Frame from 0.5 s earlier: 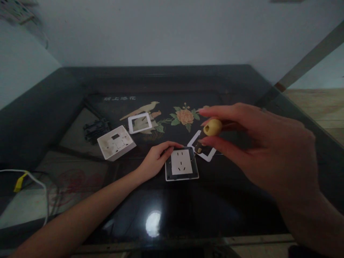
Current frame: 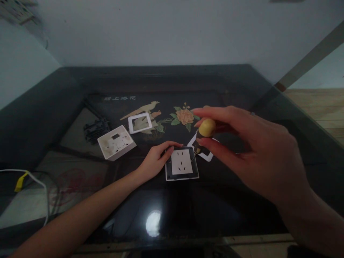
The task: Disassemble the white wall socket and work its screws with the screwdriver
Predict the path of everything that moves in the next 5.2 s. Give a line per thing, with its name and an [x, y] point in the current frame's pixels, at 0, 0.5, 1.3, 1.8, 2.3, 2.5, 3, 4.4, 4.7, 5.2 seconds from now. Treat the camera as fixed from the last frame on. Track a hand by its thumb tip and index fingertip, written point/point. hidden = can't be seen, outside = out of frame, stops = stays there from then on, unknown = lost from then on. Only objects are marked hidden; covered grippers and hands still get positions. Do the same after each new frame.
yellow and black screwdriver: [204, 135] [206, 135] [209, 140] [207, 141] [205, 136] [205, 139] [208, 133] [155, 134] [156, 135] [157, 136]
left hand: [174, 148]/[182, 147] [174, 147]/[181, 147] [174, 148]/[181, 146] [174, 148]/[181, 146] [174, 147]/[181, 146] [174, 147]/[181, 147] [173, 147]/[180, 145] [163, 130]/[164, 123] [164, 132]/[166, 124] [167, 134]/[168, 125]
right hand: [203, 136]/[190, 120] [211, 136]/[192, 119] [204, 139]/[198, 128] [199, 144]/[193, 128] [202, 140]/[189, 124] [205, 144]/[186, 128] [204, 140]/[200, 115] [182, 183]/[178, 144] [182, 181]/[178, 146] [182, 181]/[179, 148]

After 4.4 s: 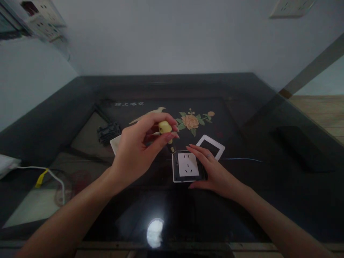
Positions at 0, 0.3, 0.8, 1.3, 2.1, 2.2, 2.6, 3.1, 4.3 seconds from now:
yellow and black screwdriver: [168, 136] [169, 136] [170, 138] [170, 136] [171, 138] [173, 138] [177, 148] [177, 145] [173, 141]
left hand: [175, 133]/[176, 126] [175, 134]/[178, 127] [178, 136]/[179, 128] [175, 133]/[181, 126] [176, 136]/[183, 127] [178, 139]/[186, 127] [179, 153]/[192, 140] [178, 154]/[193, 135] [176, 147]/[189, 123]

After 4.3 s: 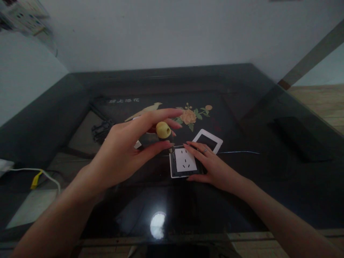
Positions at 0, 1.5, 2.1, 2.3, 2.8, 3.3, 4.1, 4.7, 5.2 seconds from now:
yellow and black screwdriver: [166, 136] [170, 137] [167, 134] [167, 133] [167, 132] [169, 134] [168, 137] [170, 142] [169, 143]
left hand: [170, 142]/[182, 116] [170, 145]/[184, 116] [173, 141]/[180, 119] [172, 139]/[183, 119] [169, 137]/[181, 114] [174, 140]/[184, 121] [170, 145]/[185, 119] [177, 148]/[185, 133] [175, 146]/[187, 128]

